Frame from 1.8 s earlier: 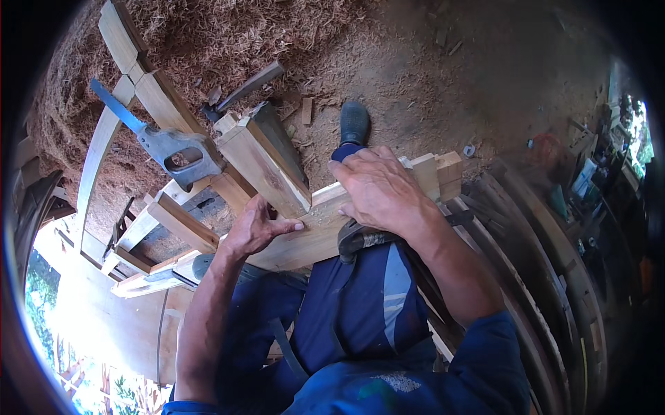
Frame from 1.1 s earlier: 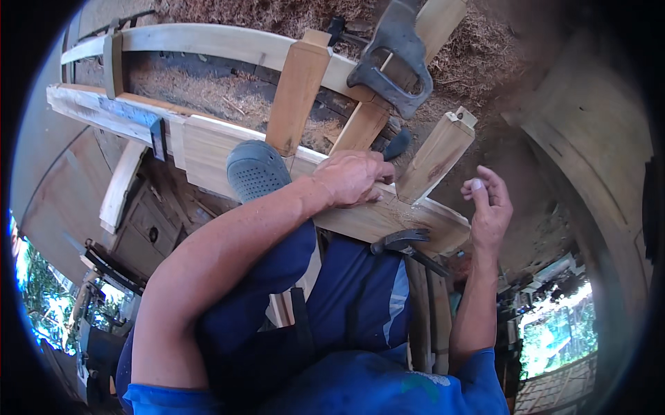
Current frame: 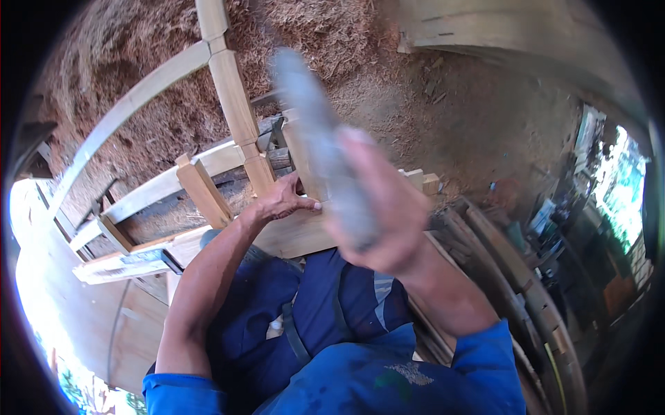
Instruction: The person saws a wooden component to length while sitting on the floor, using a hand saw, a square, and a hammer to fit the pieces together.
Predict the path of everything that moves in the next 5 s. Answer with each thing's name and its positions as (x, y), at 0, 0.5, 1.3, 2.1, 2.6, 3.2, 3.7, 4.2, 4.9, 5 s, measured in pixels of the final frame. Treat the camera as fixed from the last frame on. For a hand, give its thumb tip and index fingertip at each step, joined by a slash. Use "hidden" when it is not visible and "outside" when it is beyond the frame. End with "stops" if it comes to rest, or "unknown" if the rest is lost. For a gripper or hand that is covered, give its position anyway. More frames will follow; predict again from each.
hand saw with grey wooden handle: (324, 150) (382, 258) (354, 256) (348, 233) (348, 232) (346, 230) (347, 249) (340, 223) (347, 242) (348, 255)
left hand: (320, 190)/(317, 163) (322, 134)/(267, 124) (326, 139)/(285, 125) (325, 138)/(284, 122) (328, 138)/(285, 122) stops
right hand: (331, 193)/(345, 137) (371, 332)/(396, 286) (345, 304)/(342, 311) (337, 273)/(335, 277) (349, 264)/(345, 271) (345, 261)/(342, 266) (352, 287)/(348, 294) (336, 256)/(336, 259) (346, 277)/(344, 282) (349, 296)/(345, 301)

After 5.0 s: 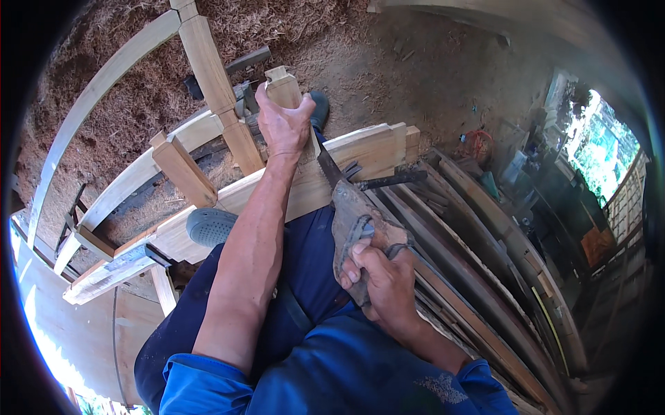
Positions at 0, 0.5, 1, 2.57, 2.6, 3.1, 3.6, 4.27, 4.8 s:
hand saw with grey wooden handle: (351, 210) (484, 288) (127, 211) (159, 200) stops
claw hammer with dark handle: (384, 182) (384, 182) (384, 182) (303, 4) (302, 32) (331, 59) (375, 170) (369, 172) (369, 172)
left hand: (308, 95)/(262, 83) (311, 109)/(267, 95) (320, 97)/(281, 86) (323, 103)/(286, 98) (325, 102)/(288, 97) (315, 103)/(278, 96) (309, 168)/(294, 148) (309, 176)/(304, 153) (310, 180)/(303, 151)
right hand: (357, 252)/(354, 257) (480, 341)/(474, 307) (164, 209)/(144, 216) (338, 42)/(328, 37) (338, 42)/(328, 36) (364, 74)/(363, 64) (385, 177)/(385, 163) (323, 168)/(329, 147) (331, 158)/(319, 125)

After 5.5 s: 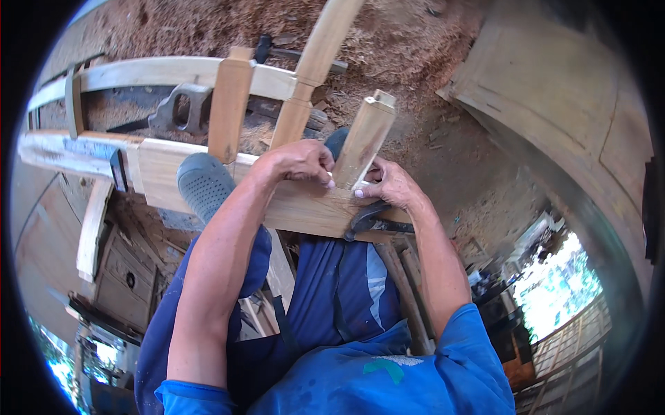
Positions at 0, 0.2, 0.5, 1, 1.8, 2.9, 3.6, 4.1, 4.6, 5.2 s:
steel try square: (99, 153) (99, 153) (99, 153) (99, 153) (78, 143) (350, 95) (349, 96) (351, 96) (355, 106) (353, 104)
left hand: (330, 190)/(326, 170) (324, 192)/(324, 173) (325, 195)/(327, 176) (101, 175)/(94, 169) (119, 174)/(98, 153) (313, 168)/(305, 145) (315, 174)/(307, 147) (314, 192)/(310, 145) (311, 197)/(308, 153) (314, 198)/(310, 152)
right hand: (358, 196)/(355, 168) (357, 195)/(356, 185) (384, 202)/(388, 195) (388, 208)/(388, 198) (396, 185)/(393, 177) (406, 209)/(404, 201) (395, 191)/(395, 179) (381, 91)/(374, 90) (383, 104)/(378, 102) (449, 112)/(439, 104)

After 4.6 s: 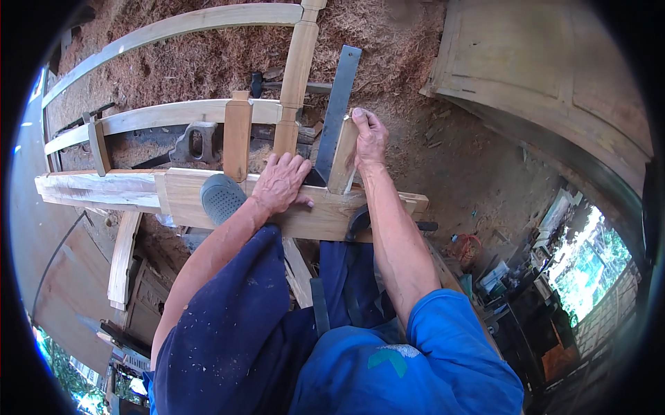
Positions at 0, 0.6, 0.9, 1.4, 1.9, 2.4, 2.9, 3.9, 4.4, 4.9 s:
hand saw with grey wooden handle: (184, 148) (184, 148) (184, 148) (184, 148) (184, 148) (184, 148) (184, 148) (181, 139) (406, 177) (381, 187)
claw hammer with dark handle: (364, 223) (364, 223) (364, 223) (397, 198) (389, 104) (393, 150) (363, 225) (384, 213) stops
steel try square: (336, 116) (334, 115) (334, 117) (339, 116) (339, 115) (340, 116) (347, 112) (330, 67) (318, 99) (311, 96)
left hand: (312, 200)/(304, 163) (315, 201)/(306, 162) (313, 202)/(304, 168) (316, 201)/(307, 166) (315, 202)/(307, 169) (316, 204)/(308, 168) (318, 201)/(313, 169) (313, 185)/(309, 155) (308, 203)/(303, 153) (302, 200)/(296, 147)
right hand: (356, 109)/(354, 109) (415, 101)/(409, 97) (375, 207)/(386, 187) (410, 206)/(413, 198) (402, 115)/(408, 111) (392, 166)/(405, 162) (362, 218)/(367, 206) (256, 142)/(258, 128) (392, 227)/(404, 213) (388, 227)/(391, 219)

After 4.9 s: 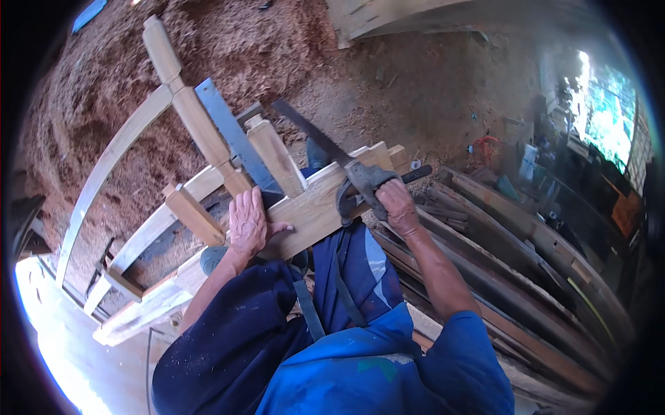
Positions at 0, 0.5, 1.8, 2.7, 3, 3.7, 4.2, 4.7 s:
hand saw with grey wooden handle: (353, 169) (412, 189) (379, 212) (403, 210) (397, 206) (369, 207) (342, 224) (344, 224)
steel try square: (237, 140) (253, 132) (245, 139) (232, 143) (231, 145) (242, 139) (247, 138) (249, 139)
right hand: (381, 202)/(378, 193) (396, 212)/(400, 195) (389, 255)/(398, 226) (400, 272)/(424, 230) (401, 269)/(421, 228) (386, 256)/(382, 242) (358, 261)/(351, 277) (367, 259)/(357, 261)

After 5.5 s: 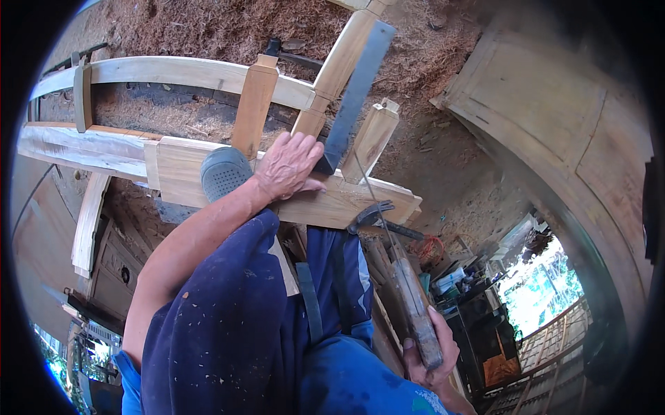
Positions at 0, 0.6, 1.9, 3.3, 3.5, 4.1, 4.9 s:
hand saw with grey wooden handle: (405, 275) (492, 179) (473, 171) (367, 244) (358, 241) (367, 247) (370, 242)
steel try square: (355, 99) (541, 167) (395, 111) (410, 129) (407, 129) (409, 131) (415, 131)
left hand: (323, 190)/(317, 146) (507, 217)/(514, 196) (399, 185)/(402, 177) (399, 209)/(401, 186) (398, 210)/(399, 187) (399, 206)/(399, 190) (401, 198)/(401, 190)
right hand: (406, 343)/(429, 308) (478, 202)/(479, 195) (454, 191)/(459, 187) (366, 300)/(389, 261) (360, 300)/(380, 259) (371, 305)/(390, 264) (371, 291)/(390, 246)

